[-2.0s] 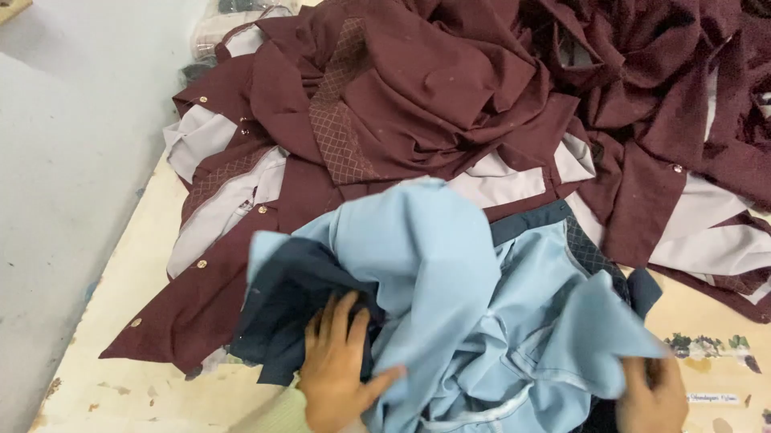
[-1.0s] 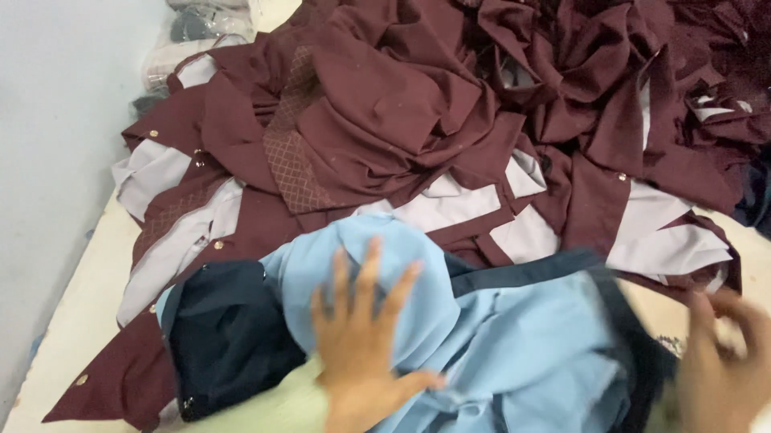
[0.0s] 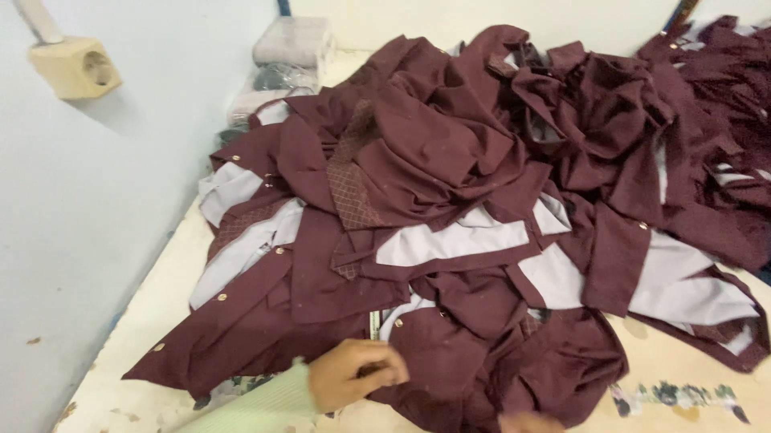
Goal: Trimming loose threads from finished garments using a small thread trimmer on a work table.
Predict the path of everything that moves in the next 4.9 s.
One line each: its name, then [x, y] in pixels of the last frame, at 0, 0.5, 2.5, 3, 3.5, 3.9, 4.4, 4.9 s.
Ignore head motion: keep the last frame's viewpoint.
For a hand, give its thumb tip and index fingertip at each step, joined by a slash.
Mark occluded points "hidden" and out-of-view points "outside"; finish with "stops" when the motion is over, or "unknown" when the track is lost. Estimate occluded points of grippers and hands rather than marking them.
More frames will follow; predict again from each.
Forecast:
maroon garment with grey lining: [434, 150] [420, 155] [452, 267] [421, 293] [421, 316] [462, 328] [428, 307] [414, 299]
green thread trimmer: hidden hidden hidden hidden hidden [629, 270] [579, 284] [574, 295]
left hand: [401, 373]/[404, 381] [357, 309]/[356, 278] [183, 77]/[210, 33] [214, 309]/[182, 279] [137, 260]/[127, 291] [467, 253]/[450, 223] [449, 240]/[438, 259] [506, 305]/[486, 296]
right hand: [501, 402]/[491, 394] [408, 262]/[402, 256] unknown

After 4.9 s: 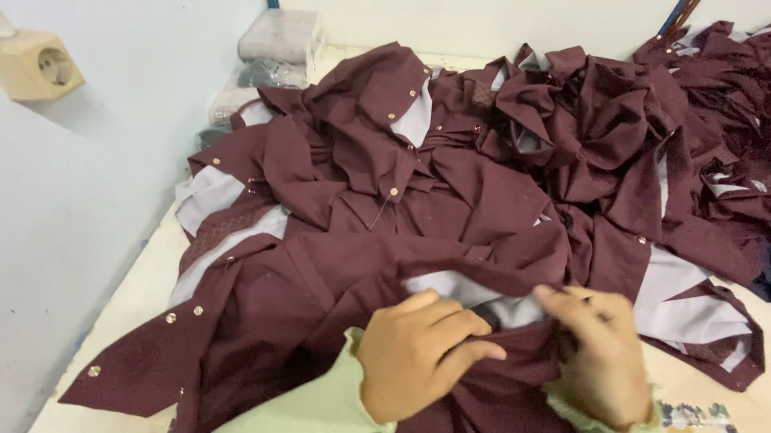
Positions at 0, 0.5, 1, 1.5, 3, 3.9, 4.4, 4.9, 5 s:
maroon garment with grey lining: [404, 325] [425, 343] [407, 333] [388, 328] [383, 309] [383, 309] [384, 308] [389, 308] [396, 310]
green thread trimmer: [578, 333] [572, 346] [572, 355] [532, 343] hidden [534, 345] [534, 344] [538, 405] [539, 417]
left hand: [506, 350]/[484, 336] [446, 315]/[460, 318] [457, 363]/[453, 294] [450, 358]/[460, 334] [475, 352]/[473, 352] [473, 345]/[472, 347] [476, 345]/[475, 347] [454, 365]/[453, 373] [464, 368]/[449, 379]
right hand: [530, 301]/[561, 335] [501, 352]/[503, 327] [552, 358]/[539, 368] [490, 350]/[475, 326] [608, 309]/[581, 299] [530, 347]/[521, 323] [526, 343]/[513, 328] [522, 401]/[515, 385] [474, 384]/[486, 372]

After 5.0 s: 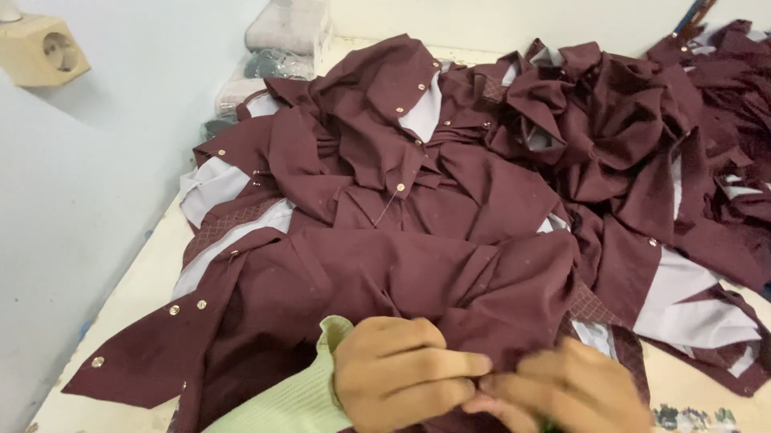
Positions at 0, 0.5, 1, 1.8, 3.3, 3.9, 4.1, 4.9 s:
green thread trimmer: [548, 423] [548, 371] [579, 395] [661, 390] [577, 384] [573, 345] [562, 354] [547, 355]
left hand: [473, 373]/[456, 384] [439, 373]/[434, 393] [447, 377]/[440, 397] [477, 339]/[471, 336] [482, 326]/[474, 353] [492, 363]/[501, 362] [493, 364]/[499, 368] [494, 366]/[501, 369]
right hand: [481, 387]/[494, 375] [527, 395]/[520, 349] [562, 403]/[555, 369] [608, 319]/[601, 304] [523, 348]/[518, 337] [573, 364]/[548, 326] [544, 370]/[533, 350] [531, 366]/[524, 346]

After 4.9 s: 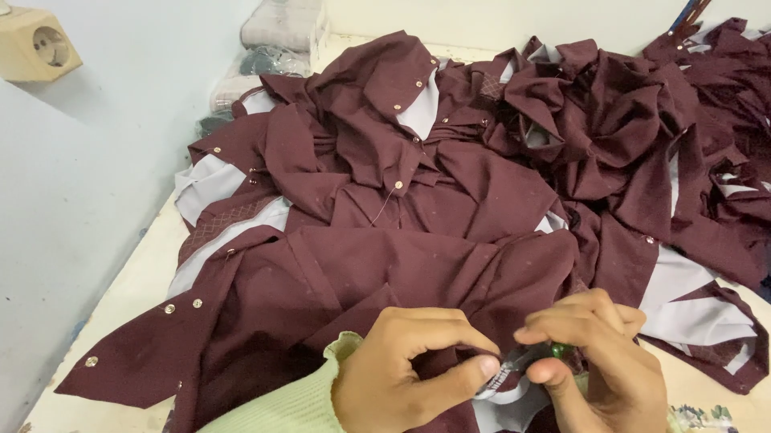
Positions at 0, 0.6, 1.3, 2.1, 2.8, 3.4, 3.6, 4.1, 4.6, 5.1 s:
maroon garment with grey lining: [398, 304] [411, 338] [424, 348] [443, 349] [421, 360] [441, 339] [429, 335] [431, 317] [438, 313] [440, 313]
green thread trimmer: [548, 352] [668, 300] [649, 323] [628, 350] [552, 370] [553, 315] [558, 294] [524, 340] [543, 327] [520, 331]
left hand: [495, 364]/[502, 366] [346, 258]/[378, 297] [466, 372]/[464, 350] [440, 367]/[403, 352] [428, 340]/[413, 326] [444, 316]/[448, 323] [448, 316]/[454, 321] [464, 325]/[474, 329] stops
right hand: [533, 364]/[525, 344] [631, 240]/[651, 249] [549, 328]/[527, 316] [566, 328]/[563, 317] [497, 367]/[490, 351] [505, 310]/[505, 307] [515, 300]/[528, 261] [498, 336]/[501, 323] [523, 333]/[527, 299] [508, 336]/[504, 318]

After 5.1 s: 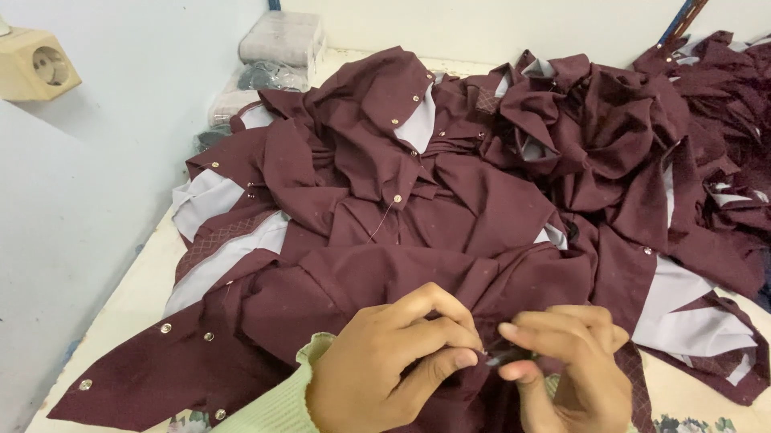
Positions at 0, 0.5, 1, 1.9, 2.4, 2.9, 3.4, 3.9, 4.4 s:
maroon garment with grey lining: [440, 337] [435, 337] [448, 335] [434, 335] [436, 324] [430, 324] [428, 313] [427, 320] [432, 321]
green thread trimmer: [520, 354] [532, 353] [560, 402] [553, 408] [507, 383] [509, 391] [567, 400] [579, 386] [588, 401]
left hand: [470, 350]/[476, 353] [468, 349]/[475, 354] [442, 338]/[456, 347] [450, 377]/[469, 391] [460, 372]/[470, 386] [459, 370]/[467, 387] [447, 359]/[458, 375] [448, 377]/[436, 398] [456, 376]/[444, 395]
right hand: [509, 360]/[504, 341] [525, 357]/[519, 330] [485, 372]/[509, 355] [476, 424]/[486, 405] [507, 395]/[492, 363] [506, 396]/[491, 369] [508, 370]/[508, 355] [562, 402]/[528, 386] [544, 404]/[539, 385]

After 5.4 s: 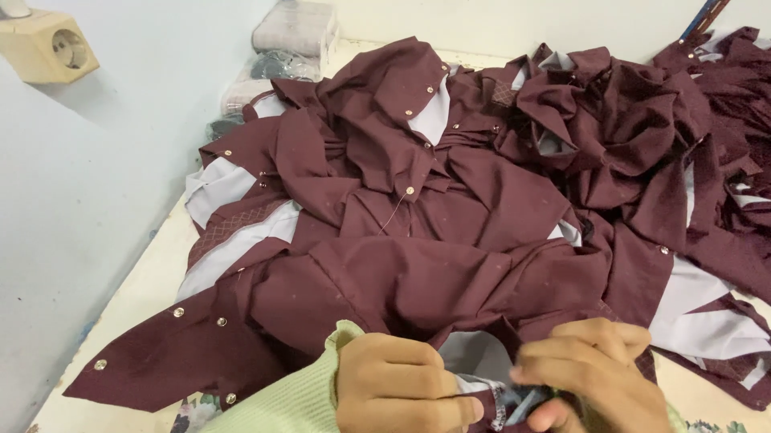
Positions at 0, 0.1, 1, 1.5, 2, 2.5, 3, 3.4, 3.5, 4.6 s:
maroon garment with grey lining: [446, 322] [446, 322] [453, 331] [445, 330] [381, 327] [448, 273] [444, 280] [449, 283] [451, 282] [451, 294]
green thread trimmer: [536, 397] [529, 406] [548, 339] [528, 350] [560, 373] [558, 374] [555, 374] [552, 374] [573, 372] [514, 361]
left hand: [464, 404]/[473, 406] [469, 408]/[476, 403] [506, 392]/[457, 342] [503, 403]/[459, 347] [183, 241]/[194, 223] [209, 231]/[228, 205] [424, 404]/[430, 406] [403, 321]/[425, 339] [413, 315]/[446, 324] [431, 350]/[445, 332]
right hand: [531, 414]/[516, 383] [540, 398]/[524, 372] [546, 355]/[516, 337] [522, 367]/[500, 360] [520, 384]/[525, 333] [706, 235]/[731, 245] [494, 370]/[490, 359] [508, 360]/[529, 336] [509, 364]/[527, 344] [473, 363]/[484, 338]

